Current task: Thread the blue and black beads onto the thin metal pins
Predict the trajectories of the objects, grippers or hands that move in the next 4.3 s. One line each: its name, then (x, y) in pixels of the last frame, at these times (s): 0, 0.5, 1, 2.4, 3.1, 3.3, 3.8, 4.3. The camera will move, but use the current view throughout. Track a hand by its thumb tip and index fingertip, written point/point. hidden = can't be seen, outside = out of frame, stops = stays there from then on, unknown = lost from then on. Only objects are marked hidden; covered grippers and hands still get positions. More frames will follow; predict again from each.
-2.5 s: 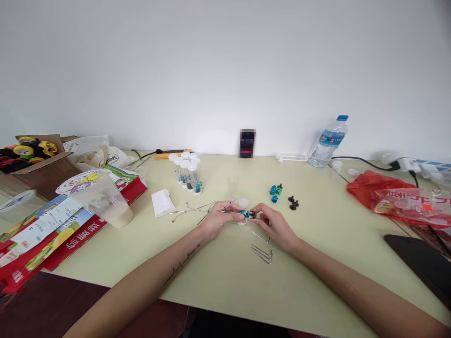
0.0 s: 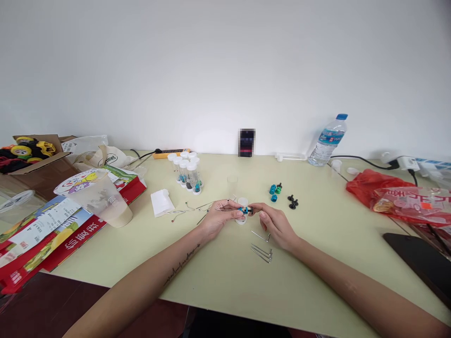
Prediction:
right hand: (261, 212)/(249, 208) (253, 216)/(251, 213) (253, 216)/(251, 214) (254, 214)/(250, 212) (254, 214)/(248, 211) (256, 213)/(252, 220) (252, 217)/(250, 211) (253, 215)/(250, 206)

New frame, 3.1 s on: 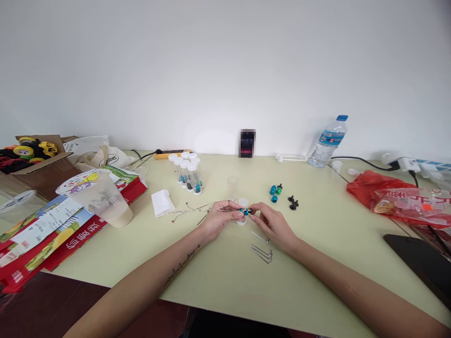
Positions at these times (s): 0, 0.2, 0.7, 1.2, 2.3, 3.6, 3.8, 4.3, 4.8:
right hand: (254, 215)/(249, 212) (256, 213)/(252, 220) (253, 217)/(250, 212) (253, 216)/(250, 206) (252, 216)/(248, 206) (253, 214)/(250, 210) (253, 215)/(251, 210) (252, 215)/(250, 209) (253, 215)/(250, 213)

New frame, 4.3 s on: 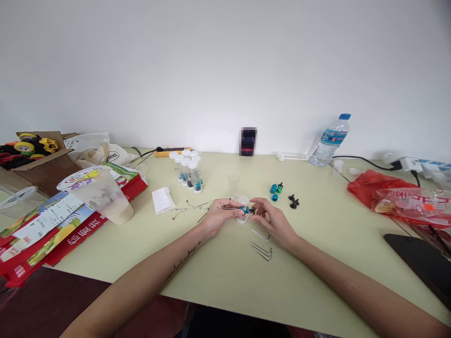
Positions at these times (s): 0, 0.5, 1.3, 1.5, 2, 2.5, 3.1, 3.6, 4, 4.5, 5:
right hand: (253, 213)/(250, 207) (253, 213)/(250, 211) (253, 213)/(250, 209) (253, 213)/(250, 207) (253, 213)/(250, 208) (254, 213)/(250, 209) (254, 213)/(250, 210) (253, 214)/(249, 208) (254, 211)/(251, 216) (253, 214)/(254, 216) (253, 214)/(256, 221)

